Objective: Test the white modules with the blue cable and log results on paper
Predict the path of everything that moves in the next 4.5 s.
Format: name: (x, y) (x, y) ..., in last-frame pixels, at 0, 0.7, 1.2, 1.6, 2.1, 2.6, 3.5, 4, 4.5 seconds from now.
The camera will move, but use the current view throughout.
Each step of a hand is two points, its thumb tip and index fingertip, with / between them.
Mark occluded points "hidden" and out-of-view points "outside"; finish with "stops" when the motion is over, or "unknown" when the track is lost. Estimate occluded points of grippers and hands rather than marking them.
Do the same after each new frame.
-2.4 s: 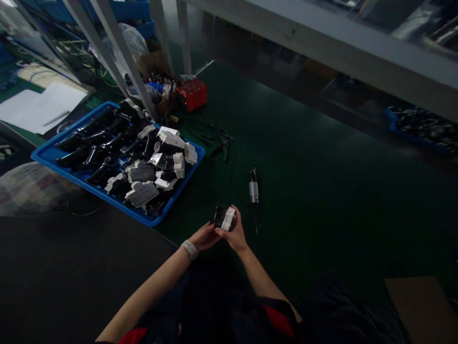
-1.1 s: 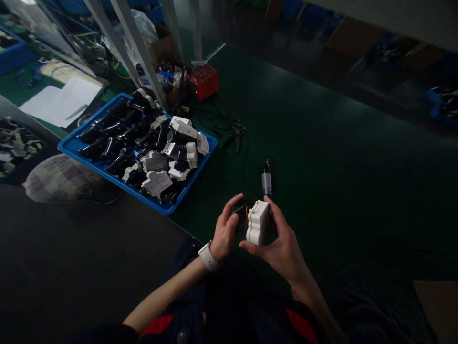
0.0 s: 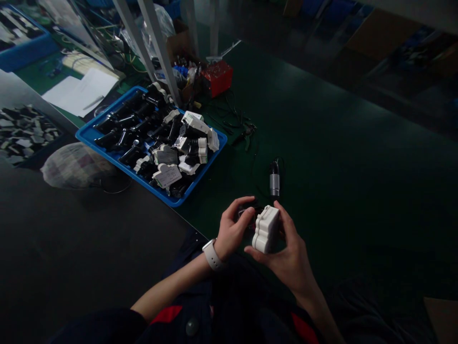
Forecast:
black and white plastic module: (260, 226) (261, 225) (257, 215) (264, 218) (265, 222) (265, 223) (263, 227) stops
left hand: (254, 208)/(254, 200) (245, 208)/(254, 200) (242, 208)/(248, 196) (248, 215)/(253, 194) (248, 210)/(255, 194) (251, 211)/(258, 197) (256, 208)/(255, 200) (250, 209)/(252, 201) (247, 213)/(250, 201)
right hand: (248, 244)/(275, 203) (249, 243)/(276, 202) (248, 227)/(274, 191) (250, 231)/(285, 194) (250, 235)/(286, 197) (251, 237)/(286, 198) (247, 242)/(283, 203) (246, 243)/(280, 204) (245, 244)/(279, 205)

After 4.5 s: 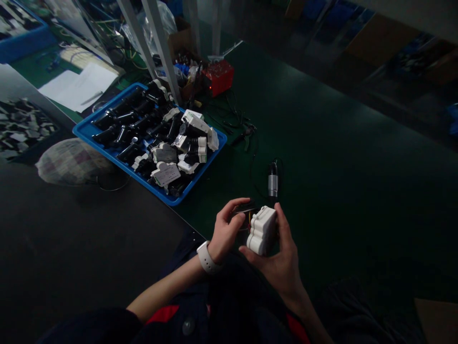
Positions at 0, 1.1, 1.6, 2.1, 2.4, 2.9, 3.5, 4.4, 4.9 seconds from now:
black and white plastic module: (258, 228) (256, 229) (254, 225) (253, 221) (254, 222) (253, 230) (276, 227) (262, 215) (233, 214)
left hand: (246, 213)/(249, 201) (252, 210)/(249, 204) (233, 205)/(246, 201) (256, 228)/(247, 202) (265, 238)/(249, 204) (261, 255)/(254, 219) (282, 275)/(262, 213) (262, 236)/(264, 219) (230, 224)/(235, 224)
right hand: (242, 245)/(277, 206) (241, 245)/(274, 205) (241, 238)/(271, 203) (245, 236)/(267, 205) (249, 236)/(266, 206) (293, 272)/(278, 200) (304, 215)/(264, 203) (285, 213)/(257, 206) (237, 203)/(238, 204)

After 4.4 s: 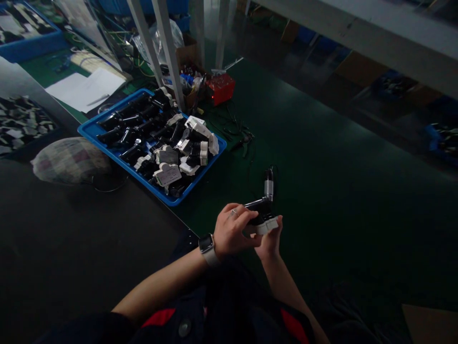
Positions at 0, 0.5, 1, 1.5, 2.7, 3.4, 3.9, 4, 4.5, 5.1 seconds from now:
black and white plastic module: (259, 216) (230, 216) (234, 217) stops
black and silver electric screwdriver: (269, 186) (269, 186) (269, 186) (271, 184) (308, 206) (311, 210) (308, 210) stops
left hand: (258, 234)/(261, 219) (227, 226)/(232, 226) (229, 224)/(233, 206) (230, 226)/(234, 206) (231, 225)/(235, 206) (237, 216)/(241, 205) stops
right hand: (280, 215)/(254, 208) (235, 205)/(236, 207) (236, 205)/(241, 205) (263, 193)/(274, 185) (297, 200)/(301, 197) (294, 208)/(294, 200) (291, 209)/(292, 200) (291, 209)/(292, 199) (288, 208)/(289, 200) (287, 210)/(289, 200)

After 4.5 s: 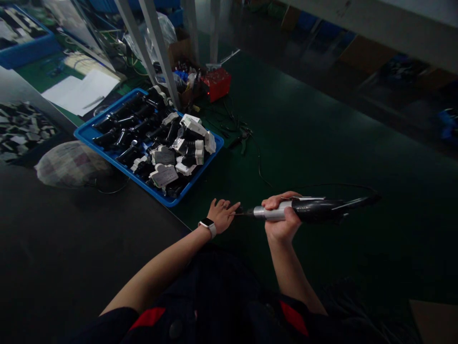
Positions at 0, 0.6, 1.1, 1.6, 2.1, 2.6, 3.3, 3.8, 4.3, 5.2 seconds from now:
black and white plastic module: (233, 215) (234, 215) (234, 212) (236, 212) (236, 211) (236, 211) (219, 214) (210, 208) (230, 204) (229, 206)
black and silver electric screwdriver: (301, 209) (301, 211) (305, 202) (271, 195) (264, 193) (258, 191) (300, 203) (272, 208) (311, 223) (312, 236)
left hand: (234, 212)/(239, 203) (234, 213)/(240, 203) (232, 216)/(234, 206) (232, 215)/(235, 207) (232, 214)/(235, 206) (233, 215)/(236, 207) (216, 218)/(219, 207) (208, 212)/(209, 203) (226, 207)/(227, 198) (230, 221)/(230, 220)
right hand: (285, 207)/(286, 198) (283, 209)/(285, 199) (343, 224)/(293, 187) (299, 212)/(263, 187) (290, 206)/(256, 187) (281, 202)/(251, 186) (328, 218)/(281, 193) (290, 214)/(262, 199) (339, 238)/(295, 209) (357, 278)/(290, 220)

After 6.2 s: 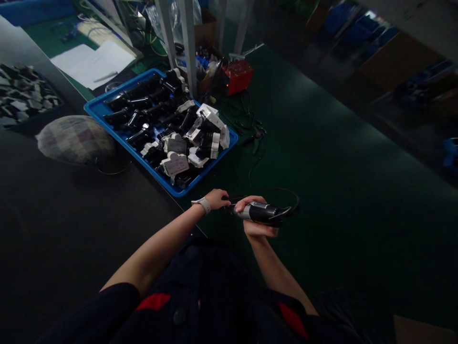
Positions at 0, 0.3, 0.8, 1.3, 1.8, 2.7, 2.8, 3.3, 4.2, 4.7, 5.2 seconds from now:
black and white plastic module: (233, 203) (233, 202) (235, 209) (238, 216) (241, 216) (241, 217) (241, 217) (242, 219) (245, 220) (242, 215) (242, 215)
black and silver electric screwdriver: (256, 212) (247, 216) (241, 215) (330, 237) (344, 243) (374, 268) (374, 269) (320, 254) (274, 243) (335, 240) (347, 232)
left hand: (231, 203)/(228, 200) (232, 203)/(228, 201) (234, 205)/(231, 202) (237, 213)/(236, 207) (242, 218)/(244, 208) (244, 223)/(240, 223) (244, 224)/(240, 223) (238, 224)/(243, 207) (236, 218)/(244, 213) (222, 181)/(219, 175) (221, 177)/(218, 172)
right hand: (282, 232)/(247, 202) (268, 236)/(236, 209) (262, 233)/(231, 204) (367, 268)/(314, 222) (379, 267)/(329, 224) (429, 311)/(343, 243) (426, 314)/(340, 242) (365, 296)/(302, 235) (299, 273)/(262, 227) (391, 275)/(313, 223) (393, 254)/(327, 216)

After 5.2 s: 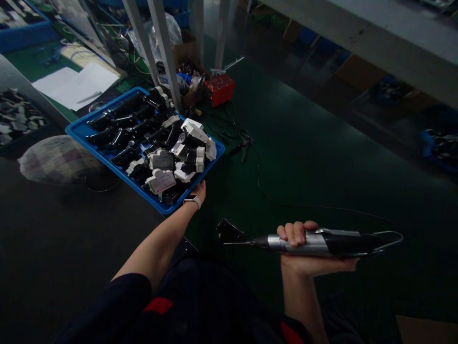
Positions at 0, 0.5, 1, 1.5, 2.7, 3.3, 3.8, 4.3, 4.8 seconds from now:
black and silver electric screwdriver: (327, 244) (355, 253) (356, 262) (355, 256) (247, 217) (240, 217) (346, 241) (350, 293) (333, 282)
left hand: (211, 188)/(207, 184) (231, 230)/(228, 227) (225, 235)/(221, 229) (222, 235)/(221, 229) (239, 239)/(242, 237) (239, 238)/(242, 235) (214, 233)/(219, 232) (247, 267)/(242, 255) (249, 286)/(245, 263)
right hand: (370, 264)/(307, 228) (399, 278)/(330, 230) (408, 295)/(328, 237) (399, 285)/(327, 231) (266, 228)/(237, 211) (259, 228)/(230, 208) (401, 270)/(323, 221) (413, 331)/(321, 268) (418, 296)/(301, 262)

